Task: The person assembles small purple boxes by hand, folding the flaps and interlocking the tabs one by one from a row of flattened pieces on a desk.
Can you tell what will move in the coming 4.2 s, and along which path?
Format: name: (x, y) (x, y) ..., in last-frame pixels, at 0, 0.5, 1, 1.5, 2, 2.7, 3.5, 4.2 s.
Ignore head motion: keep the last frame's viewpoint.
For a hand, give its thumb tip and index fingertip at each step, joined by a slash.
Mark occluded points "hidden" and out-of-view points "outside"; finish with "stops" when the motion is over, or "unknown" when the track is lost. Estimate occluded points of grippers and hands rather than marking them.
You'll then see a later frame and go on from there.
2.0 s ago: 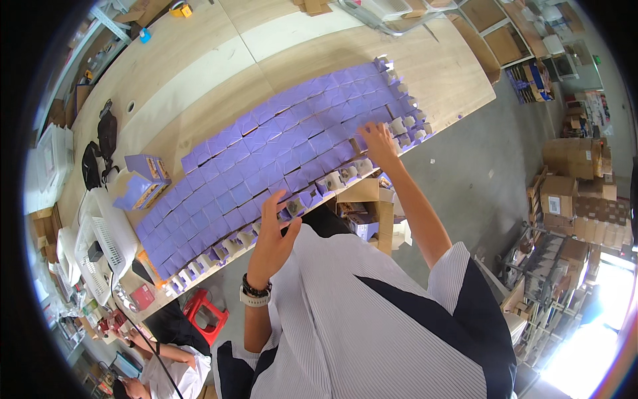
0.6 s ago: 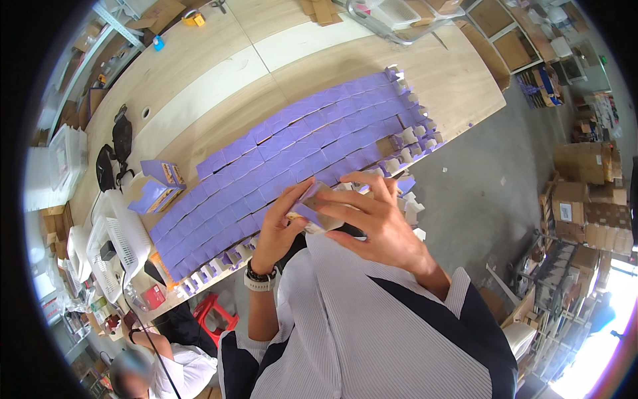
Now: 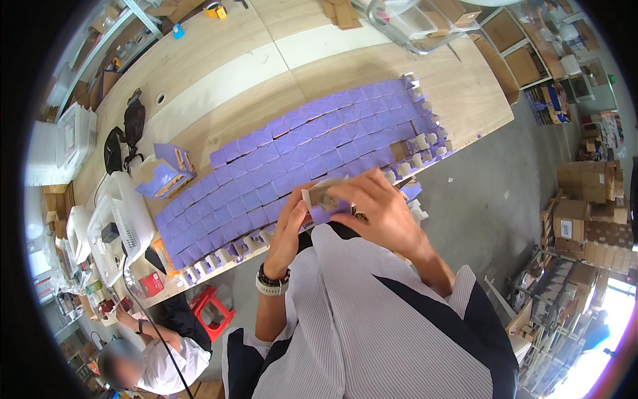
small purple box: (326, 199) (325, 211) (325, 215) (334, 220) (333, 221) (332, 221) (332, 214) (398, 149)
left hand: (313, 203)/(315, 184) (317, 201)/(319, 180) (299, 202)/(315, 184) (314, 210)/(323, 189) (314, 211)/(322, 190) (313, 209)/(324, 189) (312, 201)/(318, 182) (312, 211)/(305, 186)
right hand: (341, 214)/(332, 194) (329, 214)/(326, 195) (327, 223)/(320, 193) (330, 228)/(326, 201) (324, 221)/(327, 202) (329, 220)/(330, 202) (332, 230)/(328, 192) (391, 151)/(398, 149)

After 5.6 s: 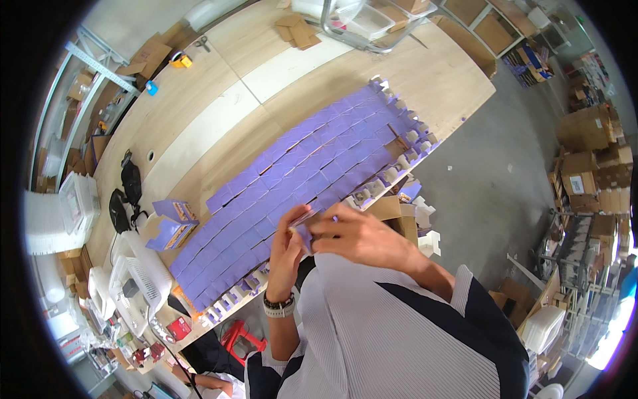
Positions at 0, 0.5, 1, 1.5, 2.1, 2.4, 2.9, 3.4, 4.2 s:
small purple box: (305, 230) (307, 235) (302, 229) (315, 244) (323, 242) (320, 243) (322, 247) (321, 239) (396, 145)
left hand: (302, 229)/(300, 206) (300, 240)/(308, 220) (301, 230)/(299, 212) (284, 228)/(308, 219) (304, 229)/(313, 223) (305, 227)/(314, 223) (300, 226)/(315, 220) (310, 239)/(312, 210) (313, 236)/(302, 209)
right hand: (331, 254)/(320, 249) (324, 261)/(312, 251) (320, 245)/(308, 227) (327, 251)/(310, 237) (322, 243)/(315, 225) (321, 242)/(315, 223) (326, 240)/(316, 228) (330, 228)/(324, 220) (391, 147)/(401, 138)

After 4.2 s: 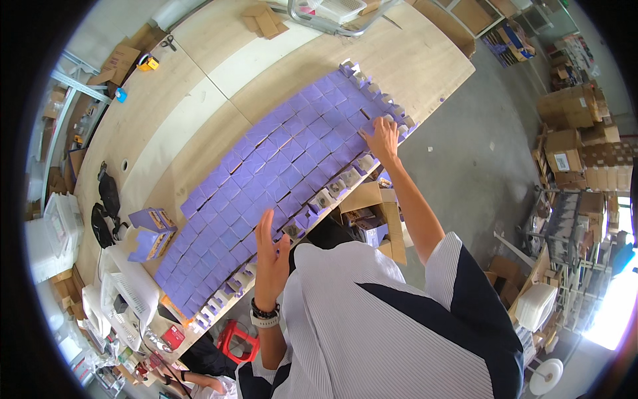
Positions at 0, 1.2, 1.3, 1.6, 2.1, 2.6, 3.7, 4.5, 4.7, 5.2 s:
small purple box: (388, 119) (282, 225) (281, 229) (267, 246) (264, 243) (276, 245) (288, 254) (299, 244) stops
left hand: (285, 237)/(271, 210) (277, 223)/(274, 201) (275, 227)/(273, 203) (274, 244)/(277, 222) (251, 240)/(265, 216) (272, 234)/(275, 217) (280, 246)/(280, 215) (290, 247)/(286, 214) (289, 247)/(288, 210) (297, 252)/(285, 209)
right hand: (364, 133)/(374, 124) (302, 243)/(293, 243) (298, 250)/(290, 249) (293, 262)/(283, 261) (286, 240)/(266, 222) (286, 238)/(275, 213) (297, 246)/(287, 237) (299, 245)/(293, 227) (298, 244)/(293, 225) (304, 226)/(297, 222)

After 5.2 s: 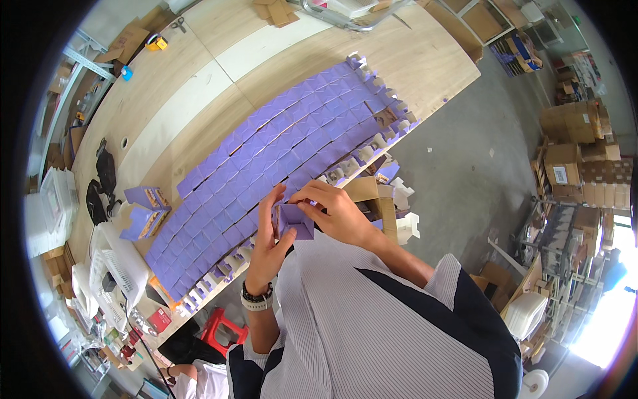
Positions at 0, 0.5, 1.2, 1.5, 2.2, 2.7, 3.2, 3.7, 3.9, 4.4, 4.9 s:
small purple box: (295, 220) (290, 221) (283, 220) (280, 221) (389, 110) (385, 117) hidden hidden hidden hidden hidden
small purple box: hidden hidden hidden hidden hidden hidden hidden (186, 305) (186, 305) (188, 304) (180, 318)
left hand: (291, 232)/(283, 187) (273, 224)/(273, 181) (269, 231)/(269, 185) (275, 235)/(265, 186) (278, 234)/(267, 207) (272, 236)/(260, 209) (262, 248)/(248, 223) (203, 283)/(191, 273) (188, 305)/(179, 300) (191, 302)/(190, 304) (189, 330)/(177, 323)
right hand: (301, 206)/(295, 201) (302, 214)/(287, 199) (296, 216)/(285, 199) (291, 230)/(276, 198) (385, 113)/(395, 104) (385, 123)/(390, 115) (380, 120)/(382, 113) (298, 183)/(292, 172) (235, 256)/(227, 249) (203, 321)/(198, 317) (186, 320)/(183, 310)

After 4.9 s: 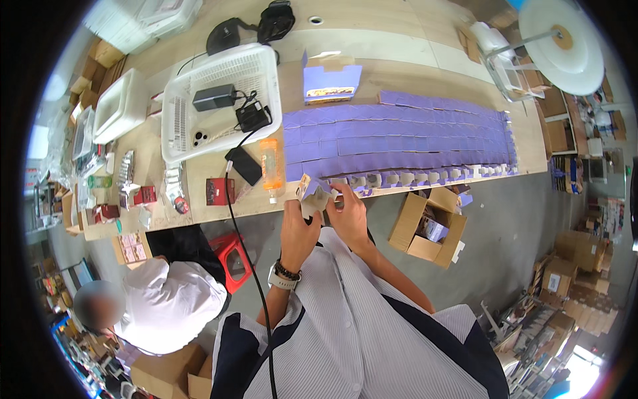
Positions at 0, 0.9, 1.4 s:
small purple box: (313, 195) (332, 211) (335, 213)
left hand: (314, 215)/(301, 198) (323, 199)/(330, 187) (320, 194)/(337, 190)
right hand: (327, 200)/(334, 187) (343, 205)/(346, 188) (349, 213)/(352, 202)

